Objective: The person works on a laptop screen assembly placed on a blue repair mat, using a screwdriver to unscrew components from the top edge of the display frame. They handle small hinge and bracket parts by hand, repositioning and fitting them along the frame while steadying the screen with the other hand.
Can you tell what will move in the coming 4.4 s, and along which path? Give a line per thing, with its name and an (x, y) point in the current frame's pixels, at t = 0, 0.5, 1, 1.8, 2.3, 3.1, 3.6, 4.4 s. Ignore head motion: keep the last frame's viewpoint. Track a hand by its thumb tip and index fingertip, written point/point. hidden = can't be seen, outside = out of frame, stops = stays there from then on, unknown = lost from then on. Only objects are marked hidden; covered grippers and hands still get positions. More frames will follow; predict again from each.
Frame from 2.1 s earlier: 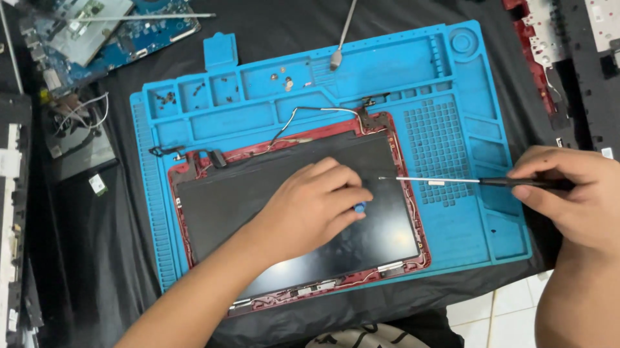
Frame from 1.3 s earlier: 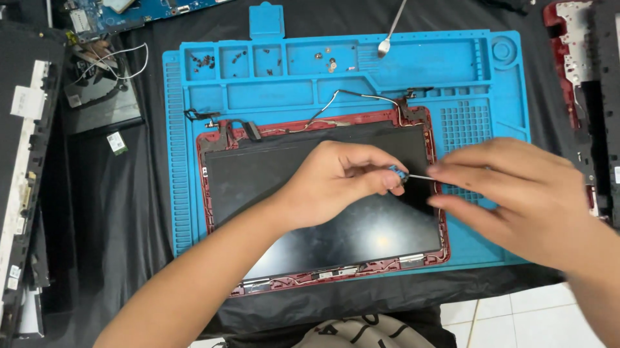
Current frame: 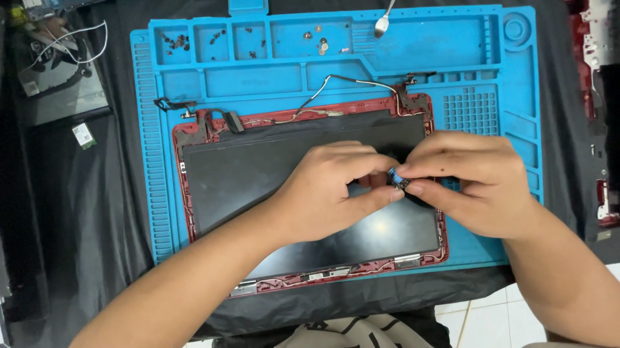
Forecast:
black-handled screwdriver: (444, 180) (446, 176) (439, 175) (431, 173) (445, 180) (450, 147) (480, 124) (478, 132)
small round blue magnet with screws: (397, 178) (396, 173) (391, 176) (376, 190) (376, 187) stops
left hand: (397, 198)/(397, 173) (393, 190)/(399, 161) (391, 189)/(393, 163) (387, 202)/(389, 170) (383, 194)/(401, 181) (386, 157)/(371, 146) (367, 132)/(358, 124) (367, 136)/(359, 128)
right hand: (410, 183)/(407, 168) (412, 176)/(410, 161) (406, 180)/(409, 172) (422, 175)/(417, 171) (405, 187)/(397, 181) (435, 165)/(448, 142) (484, 137)/(477, 118) (488, 139)/(487, 119)

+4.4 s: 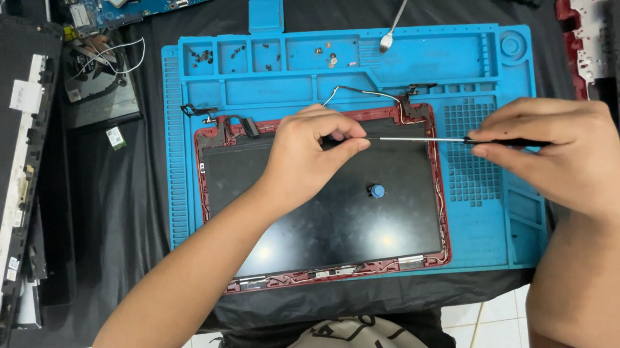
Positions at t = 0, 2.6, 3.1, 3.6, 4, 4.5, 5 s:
black-handled screwdriver: (471, 141) hidden hidden (537, 88) (507, 97) stops
metal laptop hinge bracket: (416, 107) (430, 106) stops
left hand: (365, 145)/(357, 137) (407, 169)/(416, 116) (401, 166)/(412, 114) (403, 165)/(417, 112) (380, 111)/(400, 78) (389, 97)/(391, 92) (388, 101)/(397, 95)

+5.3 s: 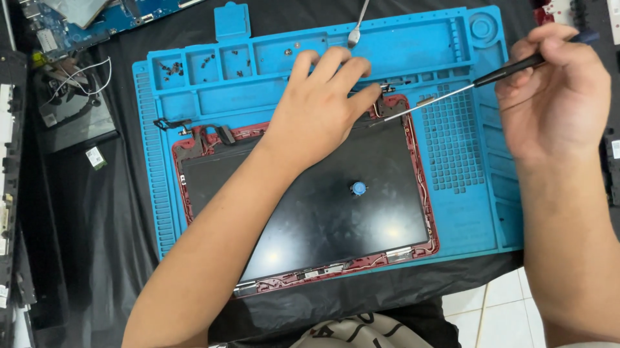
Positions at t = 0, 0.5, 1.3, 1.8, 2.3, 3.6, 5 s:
black-handled screwdriver: (479, 83) (494, 75) (515, 65) (510, 65) (518, 64) (521, 61) (515, 66)
metal laptop hinge bracket: (391, 103) (391, 102) (395, 107) (397, 102) (401, 102) (398, 102) (394, 116)
left hand: (359, 105)/(373, 89) (377, 122)/(387, 101) (382, 122)/(386, 106) (386, 121)/(380, 114) (391, 119)/(389, 105) (390, 111)/(403, 52) (386, 109)/(410, 93)
right hand: (554, 50)/(547, 57) (571, 44)/(563, 55) (587, 48)/(580, 56) (585, 47)/(577, 54) (594, 46)/(588, 56) stops

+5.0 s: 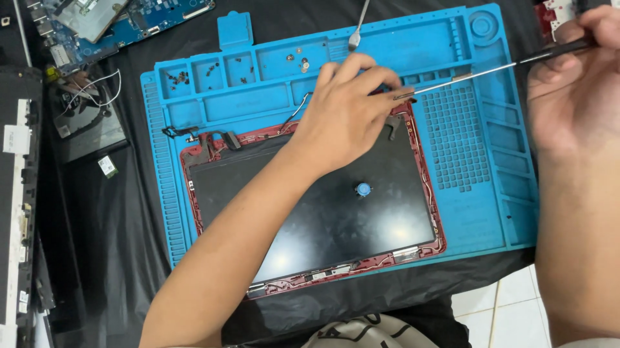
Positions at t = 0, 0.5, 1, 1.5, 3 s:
black-handled screwdriver: (518, 63) (514, 65) (510, 70) (512, 66) (532, 56)
metal laptop hinge bracket: (393, 118) (385, 111) (394, 108) (394, 105) (390, 105)
left hand: (385, 110)/(409, 94) (380, 96)/(379, 91) (385, 92)/(385, 92) (391, 101)/(390, 83) (372, 151)/(378, 113)
right hand: (599, 43)/(592, 48) (595, 45)/(588, 51) (592, 44)/(585, 52) (594, 47)/(586, 53) outside/(613, 51)

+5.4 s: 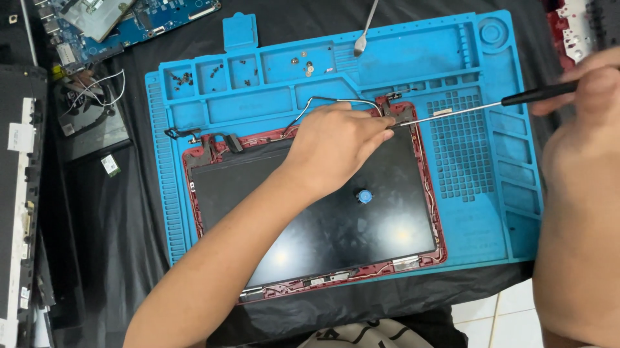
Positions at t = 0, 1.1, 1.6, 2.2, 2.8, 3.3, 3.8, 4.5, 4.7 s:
black-handled screwdriver: (507, 102) (501, 45) (484, 61) (448, 70) (436, 76) (437, 80) (425, 76) (427, 69) (417, 78)
left hand: (388, 137)/(388, 123) (373, 145)/(387, 118) (375, 145)/(387, 119) (377, 148)/(388, 120) (377, 149)/(390, 116) (381, 150)/(393, 114) stops
right hand: outside/(594, 95) (588, 15)/(560, 25) (557, 29)/(535, 38) (495, 37)/(487, 29) (504, 45)/outside (474, 59)/outside (468, 71)/(508, 15) (481, 54)/outside (448, 50)/outside

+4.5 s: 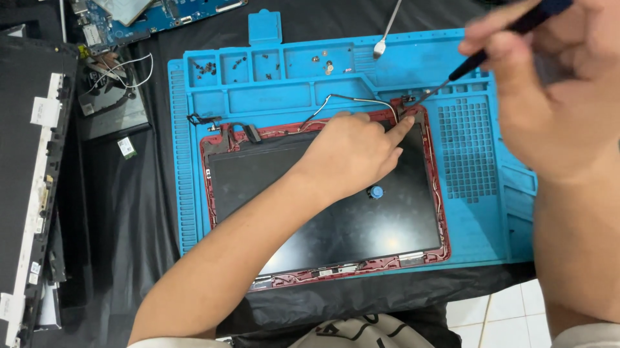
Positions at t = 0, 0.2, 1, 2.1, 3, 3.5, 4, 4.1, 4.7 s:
black-handled screwdriver: (455, 74) (447, 82) (524, 63) (515, 75) (511, 58) (514, 70) (403, 168) (408, 182) (394, 176)
small round blue magnet with screws: (375, 192) (375, 192) (375, 192) (375, 192) (375, 192) (371, 194) (366, 160) (360, 152) (360, 143)
black and white antenna cable: (343, 97) (343, 97) (388, 107) (403, 110) (388, 110) (368, 120) stops
left hand: (397, 154)/(409, 117) (398, 155)/(410, 118) (380, 118)/(386, 106) (393, 104)/(391, 94) (379, 116)/(394, 86) (376, 207)/(385, 193) (361, 176)/(364, 156) (357, 168)/(361, 148) (346, 147)/(358, 132)
right hand: (508, 64)/(548, 5) (478, 58)/(534, 0) (562, 28)/(555, 33) (555, 7)/(541, 29) (545, 6)/(526, 21) (509, 25)/(504, 47) (373, 155)/(355, 117) (368, 159)/(351, 125) (367, 152)/(366, 130)

